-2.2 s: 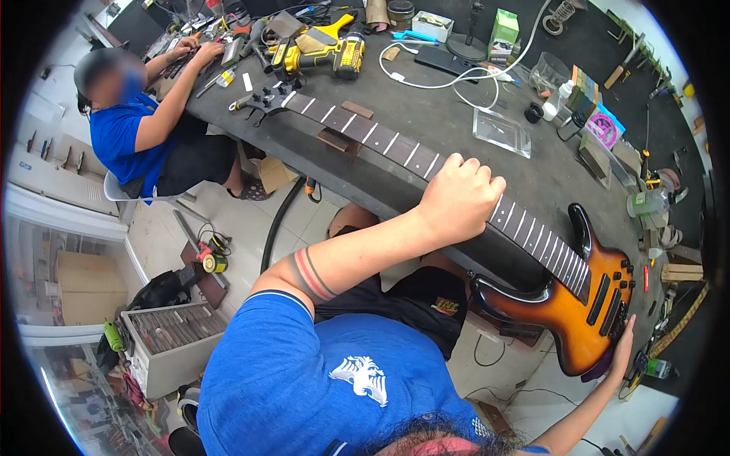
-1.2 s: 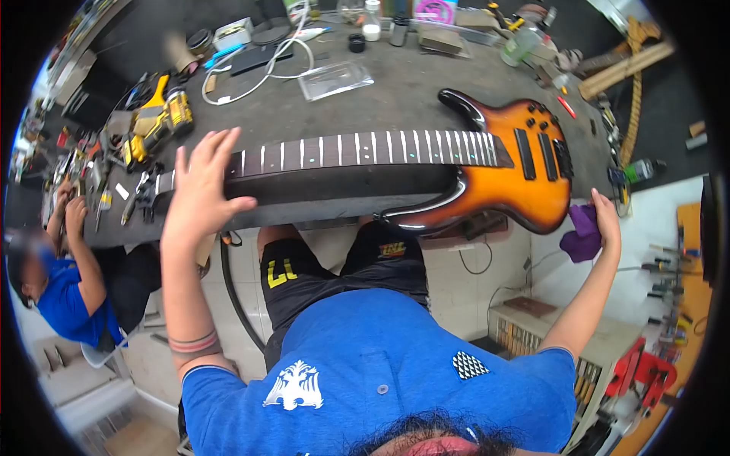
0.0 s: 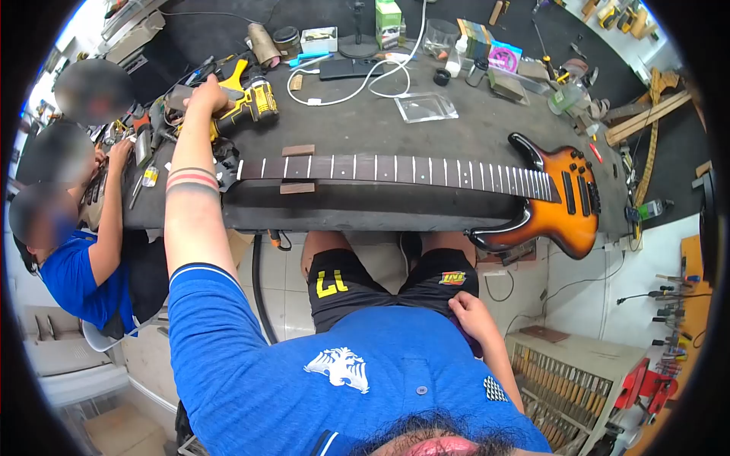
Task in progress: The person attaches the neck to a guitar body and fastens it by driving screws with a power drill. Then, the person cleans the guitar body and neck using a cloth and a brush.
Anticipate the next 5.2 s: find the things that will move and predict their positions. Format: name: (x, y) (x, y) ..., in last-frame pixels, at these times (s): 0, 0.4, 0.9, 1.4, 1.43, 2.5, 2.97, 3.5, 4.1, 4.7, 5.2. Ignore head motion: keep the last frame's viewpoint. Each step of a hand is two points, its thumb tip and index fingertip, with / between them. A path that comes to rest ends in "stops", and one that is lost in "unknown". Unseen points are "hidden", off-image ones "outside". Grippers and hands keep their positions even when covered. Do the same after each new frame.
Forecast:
purple cloth: (470, 321) (461, 326) (460, 309) (465, 311) (465, 311) (468, 312) (493, 285) (536, 256) (550, 138) (574, 175) (584, 208)
yellow-handled paintbrush: (228, 83) (167, 92) (166, 162) (183, 153) (169, 157) (446, 156) (451, 203) (490, 277) (536, 273) (541, 261) (537, 270)
left hand: (232, 103)/(215, 83) (173, 91)/(156, 78) (176, 177)/(162, 164) (191, 160)/(177, 149) (188, 164)/(174, 155) (448, 158)/(434, 141) (449, 218)/(444, 196) (497, 291)/(496, 270) (547, 147)/(558, 108) (558, 194)/(573, 201) (571, 225)/(581, 233)
right hand: (452, 302)/(454, 306) (449, 297)/(452, 306) (445, 283)/(452, 291) (446, 282)/(452, 291) (446, 282)/(452, 291) (447, 282)/(450, 293) (490, 276)/(487, 264) (534, 254)/(544, 239) (536, 293)/(537, 260) (542, 276)/(546, 256) (539, 282)/(543, 261)

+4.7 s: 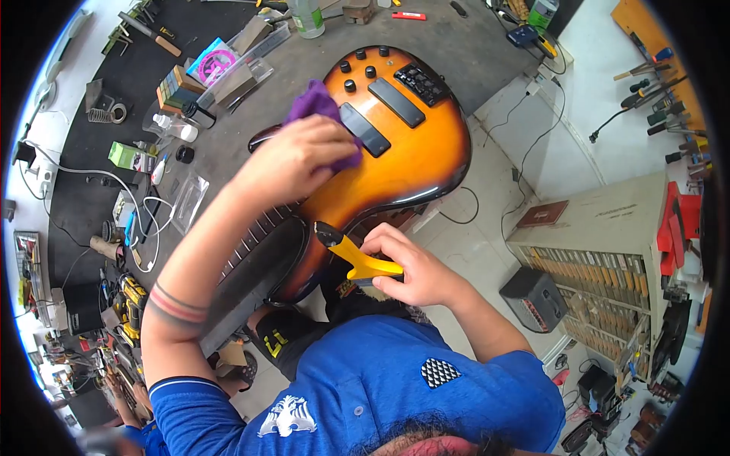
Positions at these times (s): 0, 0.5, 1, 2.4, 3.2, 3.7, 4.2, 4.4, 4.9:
purple cloth: (322, 120) (356, 158) (322, 111) (318, 87) (210, 307) (209, 326) (200, 322) (190, 313) (208, 310)
yellow-handled paintbrush: (365, 264) (368, 281) (374, 284) (424, 260) (430, 51) (482, 40) (478, 40) (504, 71) (446, 48)
left hand: (322, 167)/(352, 150) (345, 210)/(379, 197) (336, 161)/(334, 133) (277, 113)/(272, 111) (163, 317)/(168, 294) (167, 342)/(171, 323) (161, 350)/(164, 325) (157, 340)/(158, 313) (191, 328)/(181, 316)
right hand: (379, 281)/(365, 255) (381, 290)/(365, 266) (386, 294)/(372, 270) (428, 276)/(418, 233) (421, 29)/(434, 15) (463, 31)/(475, 14) (487, 18)/(486, 18) (492, 48)/(501, 41) (419, 77)/(440, 70)

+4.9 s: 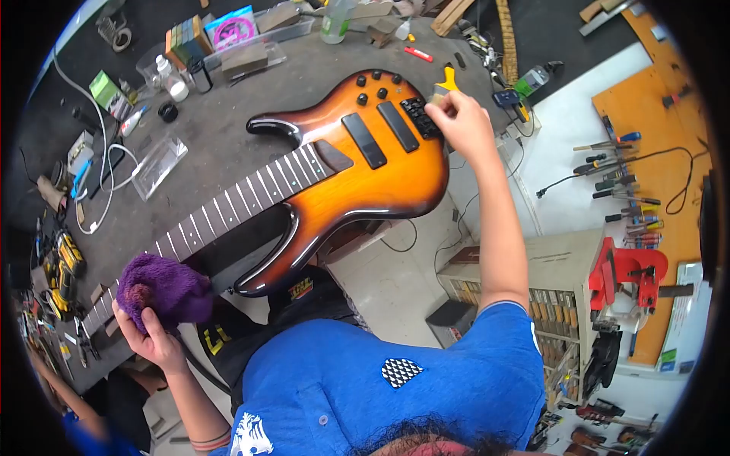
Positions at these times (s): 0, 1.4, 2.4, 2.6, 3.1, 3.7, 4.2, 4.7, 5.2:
sunburst bass guitar: (297, 171) (297, 171) (297, 171) (297, 171) (297, 171) (297, 171) (297, 171) (294, 174) (272, 184)
purple cloth: (163, 291) (170, 288) (169, 287) (170, 288) (171, 288) (402, 239) (450, 138) (377, 173) (324, 160)
left hand: (141, 308)/(130, 292) (162, 295)/(156, 290) (164, 295)/(156, 287) (165, 295)/(156, 287) (163, 300)/(153, 289) (301, 354)/(325, 350) (141, 294)/(122, 273) (144, 293)/(121, 273) (142, 301)/(122, 277)
right hand: (427, 112)/(444, 112) (443, 121)/(437, 117) (430, 138)/(429, 130) (428, 134)/(428, 130) (443, 137)/(432, 128) (486, 229)/(456, 206) (441, 139)/(439, 129) (342, 195)/(351, 158) (315, 181)/(308, 152)

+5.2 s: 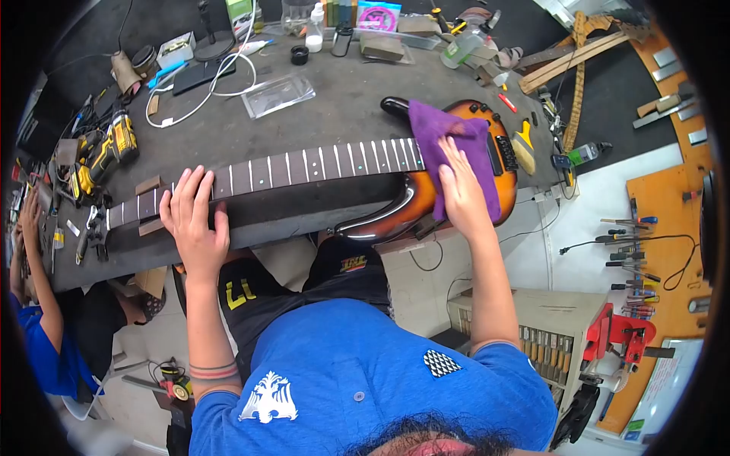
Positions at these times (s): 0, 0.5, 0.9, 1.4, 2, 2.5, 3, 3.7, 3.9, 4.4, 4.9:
sunburst bass guitar: (397, 156) (390, 156) (395, 154) (417, 154) (409, 151) (384, 154) (379, 153) (384, 158) (384, 159) (386, 177) (374, 197)
purple cloth: (454, 154) (453, 155) (424, 190) (389, 201) (443, 186) (450, 172) (450, 164) (455, 166) (452, 165) (538, 187) (528, 186)
right hand: (445, 166)/(439, 144) (432, 159)/(435, 134) (394, 233)/(404, 201) (340, 248)/(345, 215) (436, 208)/(461, 175) (445, 202)/(471, 177) (452, 193)/(459, 172) (438, 168)/(451, 136) (447, 184)/(457, 155) (556, 169)/(548, 169) (546, 165)/(535, 159)

